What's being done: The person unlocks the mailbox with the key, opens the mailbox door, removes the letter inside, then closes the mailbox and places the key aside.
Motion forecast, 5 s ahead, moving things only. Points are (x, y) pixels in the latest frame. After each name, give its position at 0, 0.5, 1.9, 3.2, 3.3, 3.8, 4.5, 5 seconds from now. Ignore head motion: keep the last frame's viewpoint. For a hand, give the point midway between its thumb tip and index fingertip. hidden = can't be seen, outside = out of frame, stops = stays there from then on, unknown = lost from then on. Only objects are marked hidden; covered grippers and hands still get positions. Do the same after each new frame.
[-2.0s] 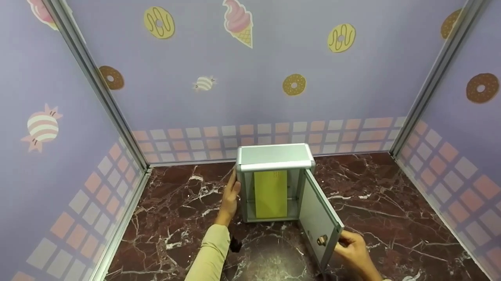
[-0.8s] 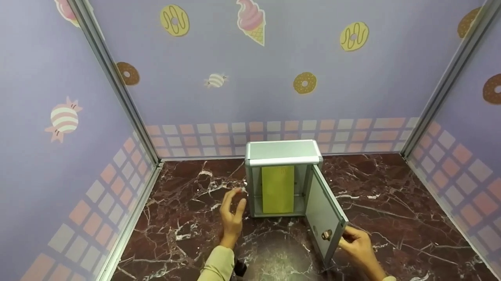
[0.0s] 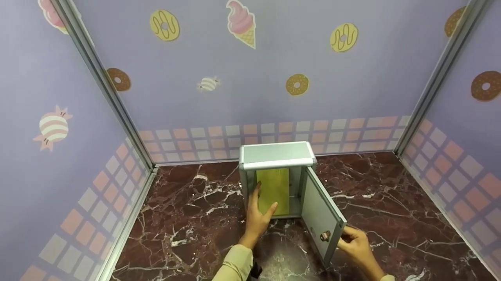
yellow envelope: (273, 191) (273, 192) (279, 192) (278, 198) (276, 201) (260, 231) (227, 240) (225, 243)
left hand: (265, 189) (263, 182) (265, 185) (266, 196) (264, 198) (241, 218) (214, 236) (212, 235)

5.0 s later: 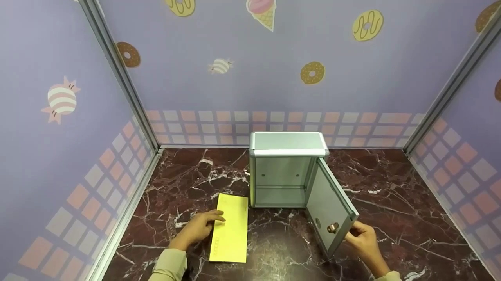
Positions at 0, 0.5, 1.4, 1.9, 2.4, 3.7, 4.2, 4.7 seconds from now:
left hand: (216, 219) (220, 223) (221, 220) (240, 182) (241, 156) (246, 146) stops

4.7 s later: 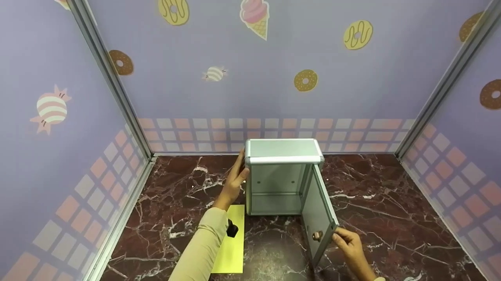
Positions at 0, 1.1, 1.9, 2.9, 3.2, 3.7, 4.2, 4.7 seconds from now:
gray metal mailbox door: (318, 215) (307, 215) (298, 209) (287, 200) (284, 198) (282, 195) (283, 192) (283, 189)
small mailbox key: hidden (310, 233) (290, 228) (273, 216) (270, 212) (266, 207) (262, 202) (262, 197)
right hand: (325, 230) (305, 229) (288, 226) (270, 214) (267, 210) (263, 204) (260, 199) (259, 194)

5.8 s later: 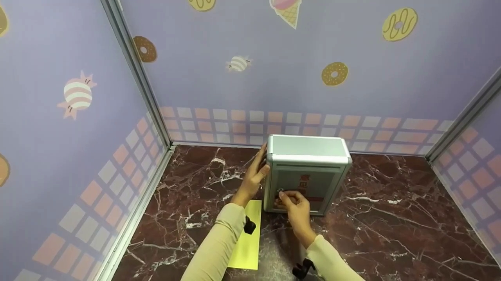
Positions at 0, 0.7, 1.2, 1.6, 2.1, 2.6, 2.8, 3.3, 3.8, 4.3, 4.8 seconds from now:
small mailbox key: (280, 194) (279, 194) (278, 194) (278, 194) (277, 198) (274, 215) (273, 220) (268, 229) (264, 238) stops
right hand: (278, 190) (276, 190) (276, 191) (276, 191) (275, 195) (272, 211) (270, 216) (264, 226) (260, 235) (258, 239) (259, 239)

